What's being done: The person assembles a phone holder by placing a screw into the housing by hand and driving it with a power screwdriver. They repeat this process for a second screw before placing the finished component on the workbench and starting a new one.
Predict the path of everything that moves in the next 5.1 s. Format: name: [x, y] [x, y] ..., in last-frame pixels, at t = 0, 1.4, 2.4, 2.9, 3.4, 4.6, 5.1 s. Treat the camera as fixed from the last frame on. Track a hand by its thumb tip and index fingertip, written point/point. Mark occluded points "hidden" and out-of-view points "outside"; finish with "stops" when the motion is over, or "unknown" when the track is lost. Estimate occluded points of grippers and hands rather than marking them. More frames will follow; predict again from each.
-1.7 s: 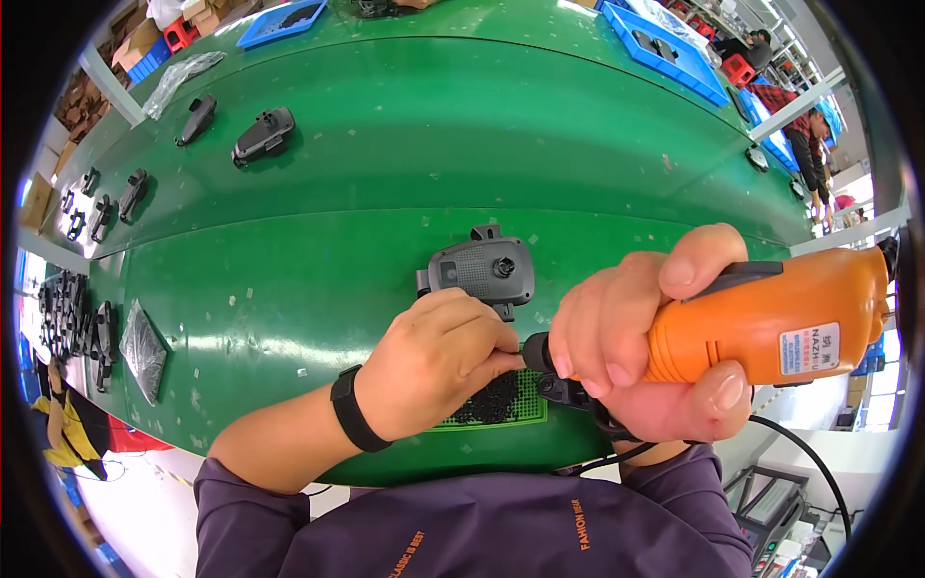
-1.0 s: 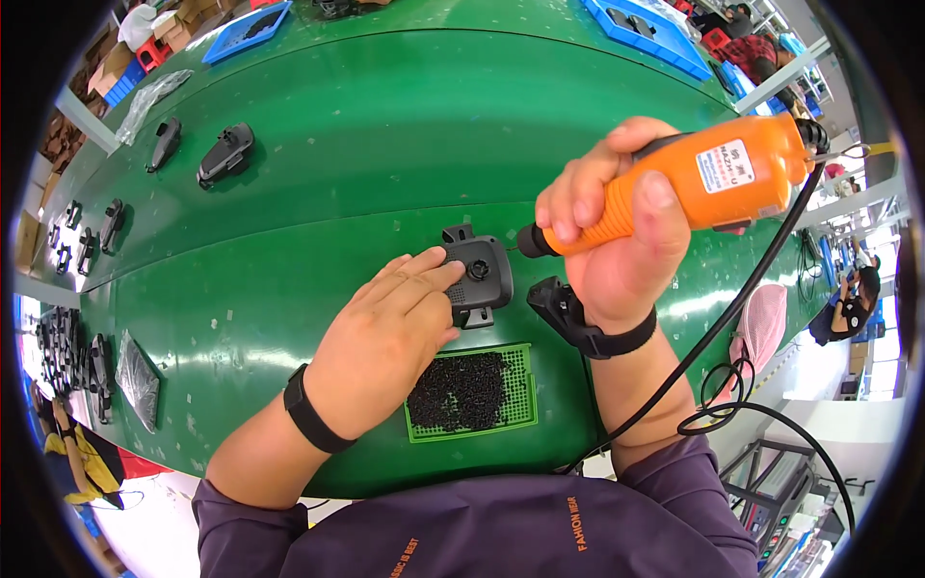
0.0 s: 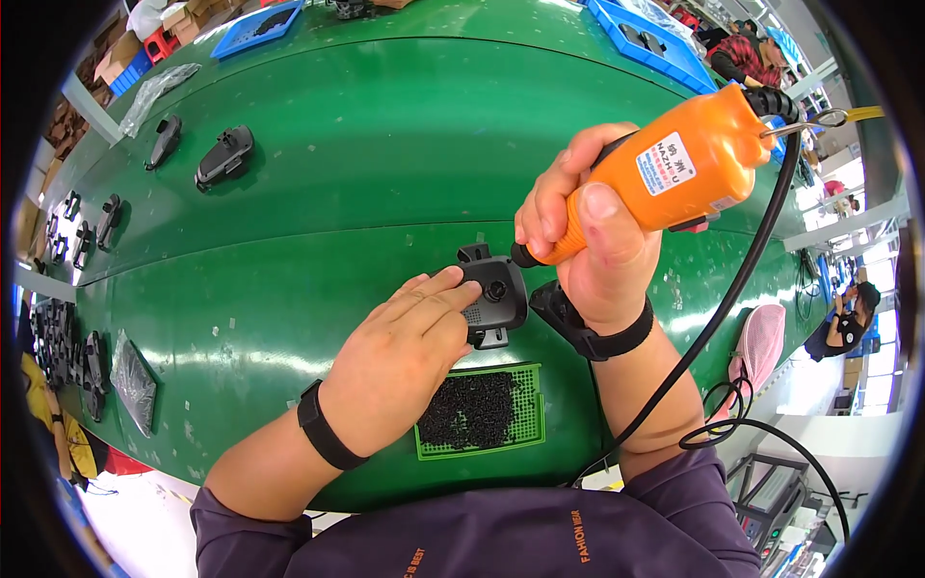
orange power screwdriver: [653, 179] [641, 186] [720, 298] [857, 196] [834, 217] [777, 242] [775, 262]
black phone holder: hidden [486, 290] [536, 280] stops
right hand: [591, 180]/[568, 152] [608, 195]/[576, 168] [745, 329]/[683, 241] unknown

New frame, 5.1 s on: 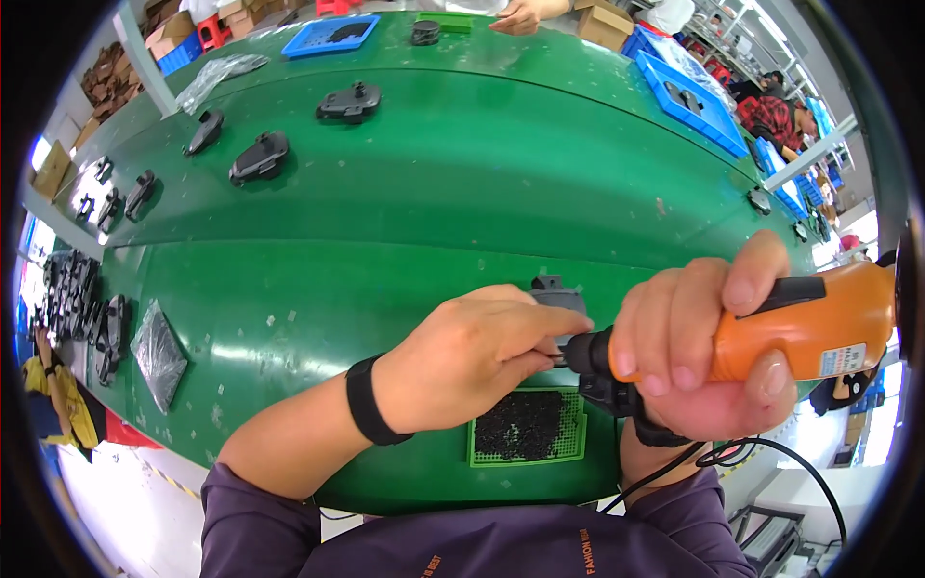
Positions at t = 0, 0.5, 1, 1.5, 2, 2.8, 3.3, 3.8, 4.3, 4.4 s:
orange power screwdriver: [759, 331] [769, 347] [728, 300] [672, 291] [666, 304] [822, 364] [815, 370] [797, 380] [799, 393] [802, 395]
black phone holder: [549, 306] [549, 306] [549, 306] [534, 321] [536, 322] [578, 318] stops
left hand: [536, 363]/[578, 326] [539, 367]/[577, 331] [519, 350]/[528, 270] [523, 357]/[536, 291] [528, 359]/[542, 294] [544, 405]/[566, 357] [549, 428]/[545, 420] [564, 412]/[569, 401] [577, 427]/[579, 410] [579, 428]/[580, 410]
right hand: [784, 373]/[744, 282] [753, 391]/[723, 298] [702, 321]/[661, 243] [608, 310]/[593, 249] [570, 337]/[583, 288] [805, 387]/[785, 315] [779, 406]/[764, 335] [778, 422]/[760, 335] [792, 449]/[778, 366] [794, 453]/[782, 369]

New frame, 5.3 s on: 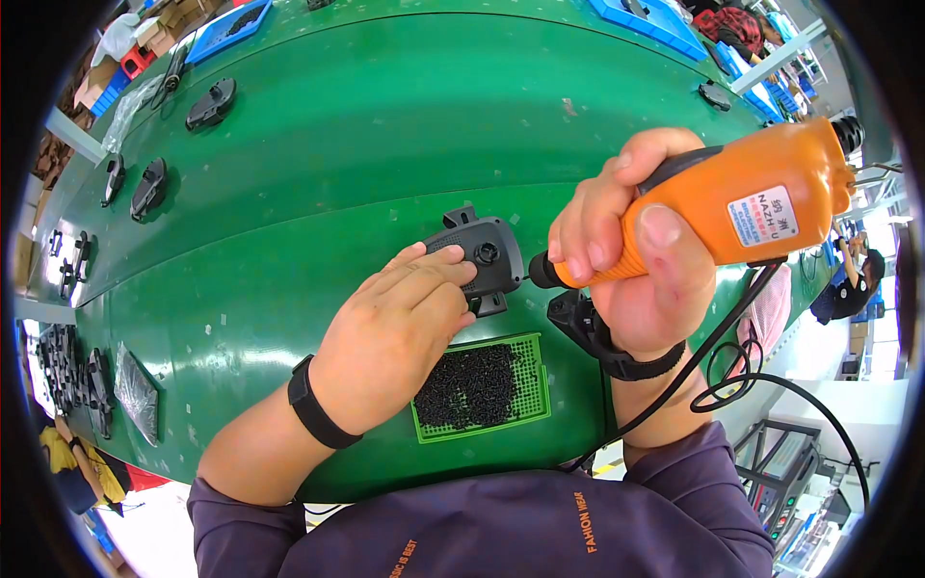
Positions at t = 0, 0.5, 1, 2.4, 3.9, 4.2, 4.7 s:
orange power screwdriver: [701, 210] [686, 219] [700, 247] [746, 289] [639, 162] [583, 126] [592, 132]
left hand: [461, 319]/[459, 301] [465, 318]/[463, 301] [468, 313]/[468, 296] [466, 313]/[452, 305] [480, 299]/[454, 232] [482, 299]/[460, 243] [489, 297]/[466, 249]
right hand: [637, 211]/[619, 158] [628, 226]/[610, 190] [657, 257]/[630, 220] [573, 375]/[576, 218] [503, 185]/[492, 119] [465, 141]/[465, 105] [497, 141]/[481, 102]

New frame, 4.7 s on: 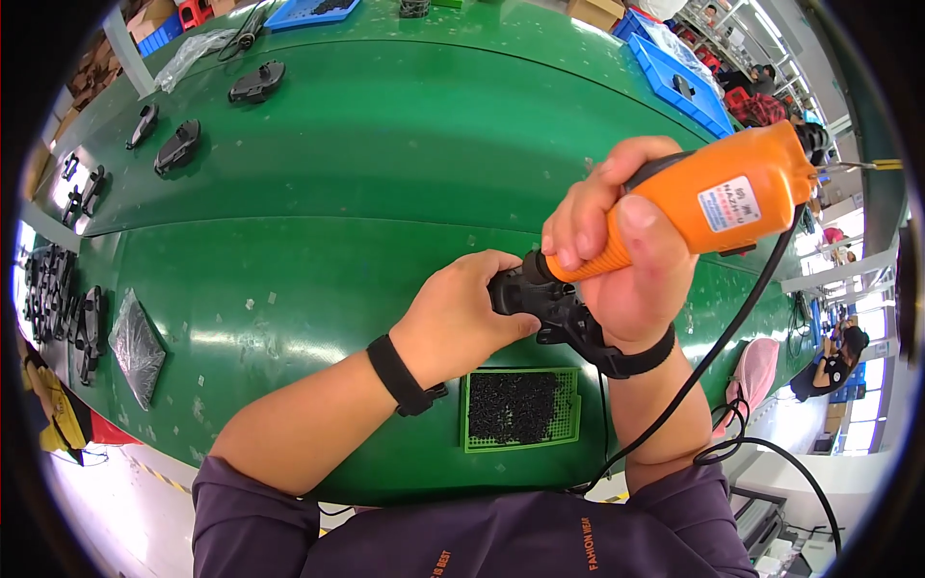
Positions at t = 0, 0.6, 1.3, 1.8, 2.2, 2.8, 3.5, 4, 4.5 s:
orange power screwdriver: [679, 205] [732, 242] [752, 241] [677, 198] [643, 197] [595, 191] [609, 209] [764, 355] [748, 349]
black phone holder: [529, 295] [536, 297] [541, 295] [529, 295] [525, 294] [500, 297] [514, 293] [559, 304] [542, 303]
left hand: [532, 325]/[515, 281] [519, 296]/[521, 279] [528, 295]/[536, 278] [533, 320]/[511, 270] [537, 321]/[512, 289] [522, 320]/[499, 293] [527, 317]/[508, 284] [543, 326]/[539, 277] [527, 290]/[524, 265]
right hand: [630, 198]/[605, 166] [710, 238]/[666, 187] [736, 241]/[689, 188] [618, 193]/[601, 165] [577, 196]/[570, 171] [535, 200]/[548, 184] [549, 218]/[560, 190] [736, 388]/[739, 299] [705, 379]/[692, 309]

